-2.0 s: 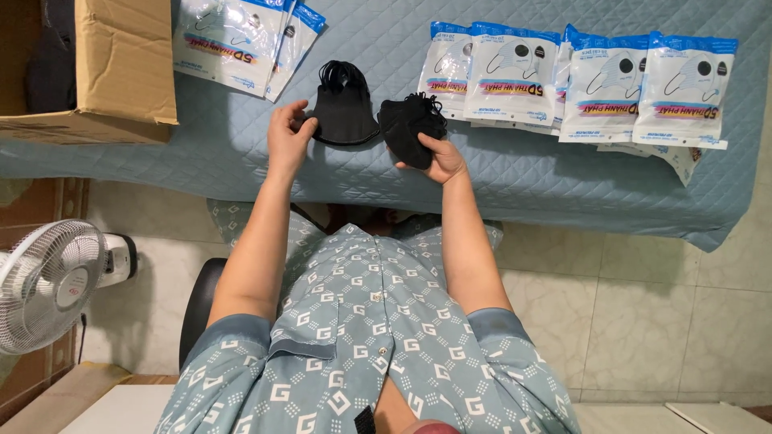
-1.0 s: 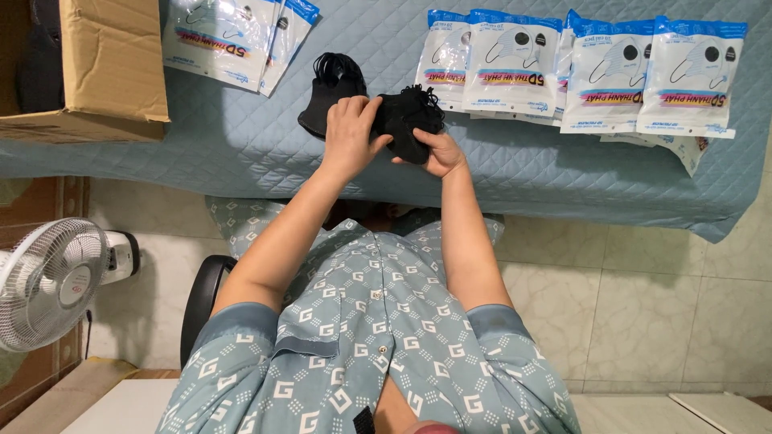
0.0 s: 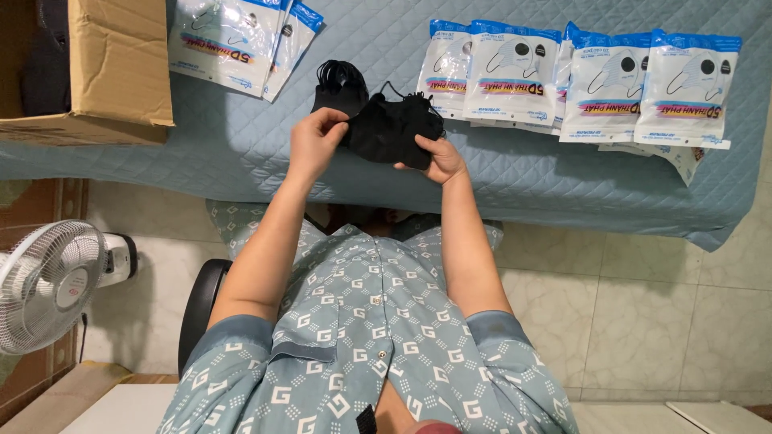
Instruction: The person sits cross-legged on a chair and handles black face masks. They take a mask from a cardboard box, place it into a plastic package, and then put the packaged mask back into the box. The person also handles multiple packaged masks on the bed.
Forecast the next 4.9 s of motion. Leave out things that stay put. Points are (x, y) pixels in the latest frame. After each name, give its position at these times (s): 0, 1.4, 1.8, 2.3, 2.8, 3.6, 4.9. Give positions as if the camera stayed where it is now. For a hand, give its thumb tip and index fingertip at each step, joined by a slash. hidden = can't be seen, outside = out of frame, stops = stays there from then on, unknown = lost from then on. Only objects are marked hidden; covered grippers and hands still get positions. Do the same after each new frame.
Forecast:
black face mask: (379, 133) (342, 117) (336, 113) stops
left hand: (345, 125)/(347, 118) (324, 126)/(310, 102) (340, 150)/(317, 99) (335, 146)/(315, 97) (343, 145)/(312, 94) (390, 144)/(380, 113) (387, 150)/(381, 125)

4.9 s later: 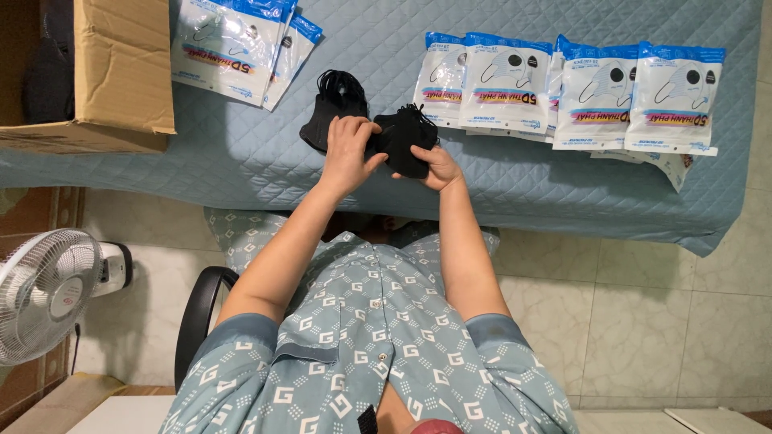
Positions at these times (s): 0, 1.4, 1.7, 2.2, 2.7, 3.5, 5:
black face mask: (398, 136) (381, 139) (359, 130) (335, 107) (344, 124) stops
left hand: (384, 157)/(378, 132) (349, 138)/(355, 125) (335, 129)/(338, 117) (307, 118)/(304, 106) (313, 130)/(313, 118) (312, 130)/(313, 116) (338, 154)/(312, 105)

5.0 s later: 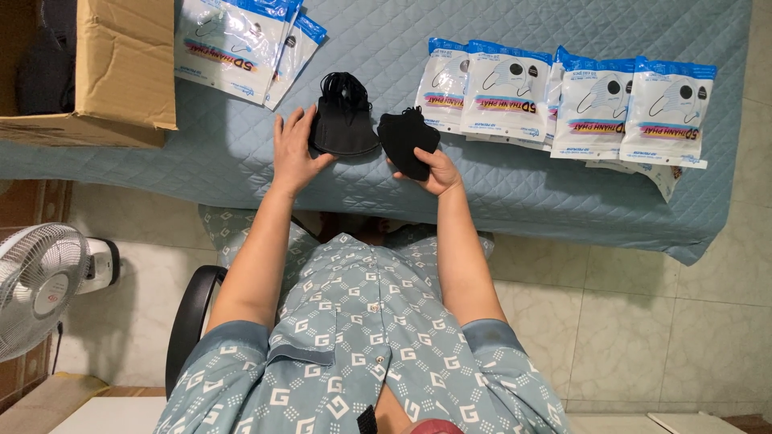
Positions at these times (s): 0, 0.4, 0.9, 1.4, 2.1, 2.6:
left hand: (338, 154)/(314, 104) (338, 155)/(314, 105) (340, 151)/(314, 105) (355, 122)/(354, 119) (361, 96)/(355, 77) (369, 114)/(360, 81)

